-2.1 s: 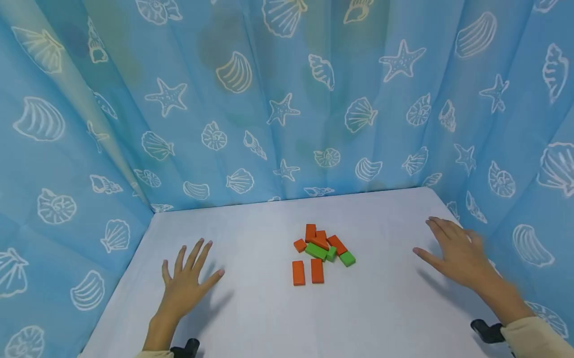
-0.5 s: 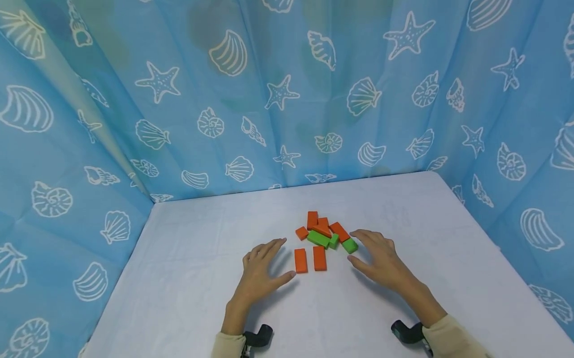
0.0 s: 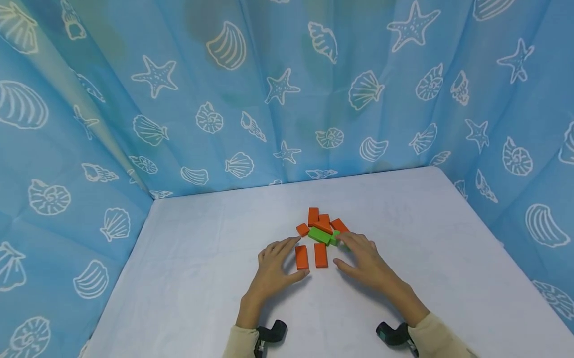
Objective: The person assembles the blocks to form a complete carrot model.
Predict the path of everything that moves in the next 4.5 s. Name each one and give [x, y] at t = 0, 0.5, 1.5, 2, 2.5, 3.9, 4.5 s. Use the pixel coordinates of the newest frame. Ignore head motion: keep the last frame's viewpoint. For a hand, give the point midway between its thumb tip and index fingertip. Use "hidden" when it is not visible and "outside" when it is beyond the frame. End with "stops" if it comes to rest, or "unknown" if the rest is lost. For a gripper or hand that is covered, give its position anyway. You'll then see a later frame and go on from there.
right hand: [337, 247] [326, 252] [324, 252] [318, 254] [317, 255] [341, 220] [344, 224]

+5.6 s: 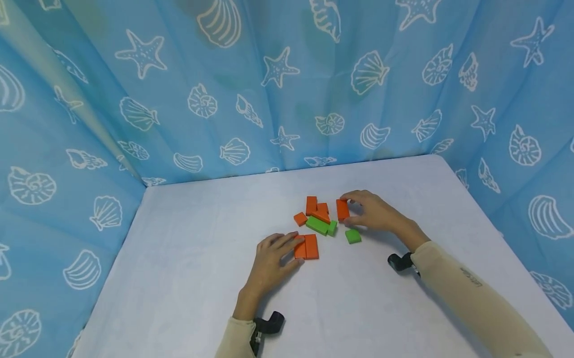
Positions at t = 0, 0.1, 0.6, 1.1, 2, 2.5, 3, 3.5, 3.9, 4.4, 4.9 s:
orange rectangular block: [343, 210] [346, 210] [348, 215] [341, 217] [326, 240] [322, 244] stops
right hand: [344, 210] [347, 210] [349, 214] [342, 216] [330, 237] [325, 243] [325, 244] [325, 243] [338, 220] [329, 208] [316, 200]

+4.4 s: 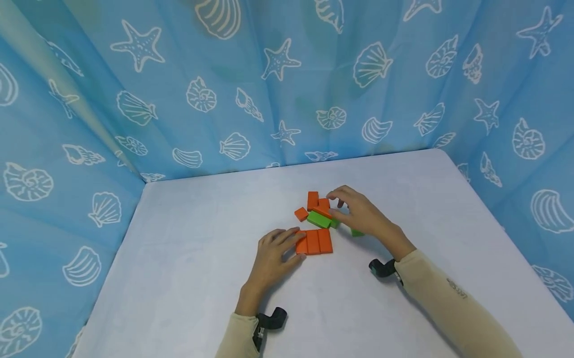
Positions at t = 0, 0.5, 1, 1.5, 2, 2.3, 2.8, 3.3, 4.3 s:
orange square block: [324, 203] [324, 203] [323, 202] [324, 201] [331, 206] [328, 235] [317, 267] [311, 264] [311, 259]
right hand: [330, 204] [318, 196] [320, 197] [327, 203] [333, 208] [331, 235] [321, 267] [315, 265] [316, 241]

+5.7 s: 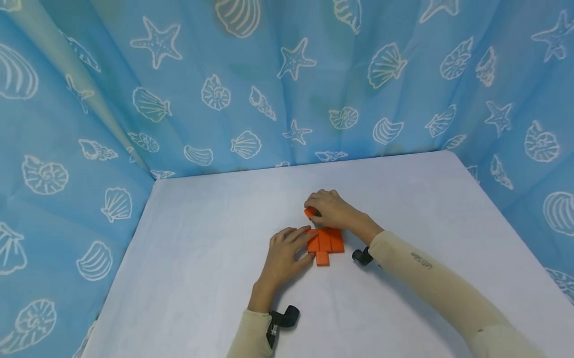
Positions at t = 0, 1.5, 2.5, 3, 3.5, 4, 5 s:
orange square block: [310, 212] [342, 277] [335, 258] stops
orange rectangular block: [323, 199] [323, 199] [323, 199] [323, 199] [323, 199] [323, 199] [336, 183]
right hand: [311, 212] [342, 276] [335, 260] [335, 258] [340, 232] [331, 194] [343, 188]

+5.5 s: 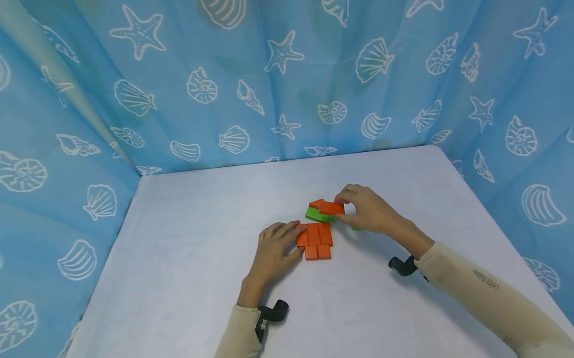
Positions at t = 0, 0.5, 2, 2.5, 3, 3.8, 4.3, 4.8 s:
orange rectangular block: [332, 208] [329, 248] [320, 265] stops
orange triangular block: [317, 204] [317, 204] [317, 204] [317, 204] [320, 204] [359, 260] [357, 274] [337, 290]
right hand: [339, 210] [336, 248] [324, 267] [328, 230] [322, 201] [360, 250] [358, 272] [342, 288]

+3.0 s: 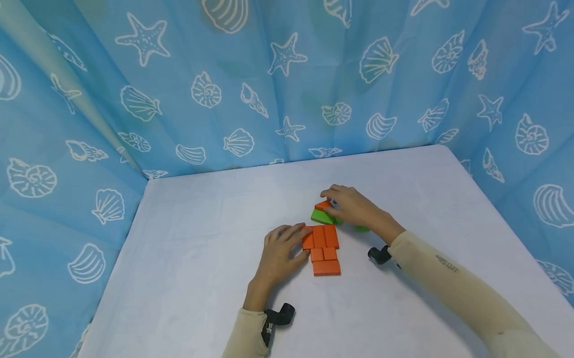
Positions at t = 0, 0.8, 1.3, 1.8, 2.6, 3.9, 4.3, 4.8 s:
orange triangular block: [325, 206] [365, 263] [363, 276] [343, 293] [326, 278] stops
right hand: [327, 202] [365, 252] [364, 275] [348, 292] [332, 278] [325, 214] [323, 214] [320, 215]

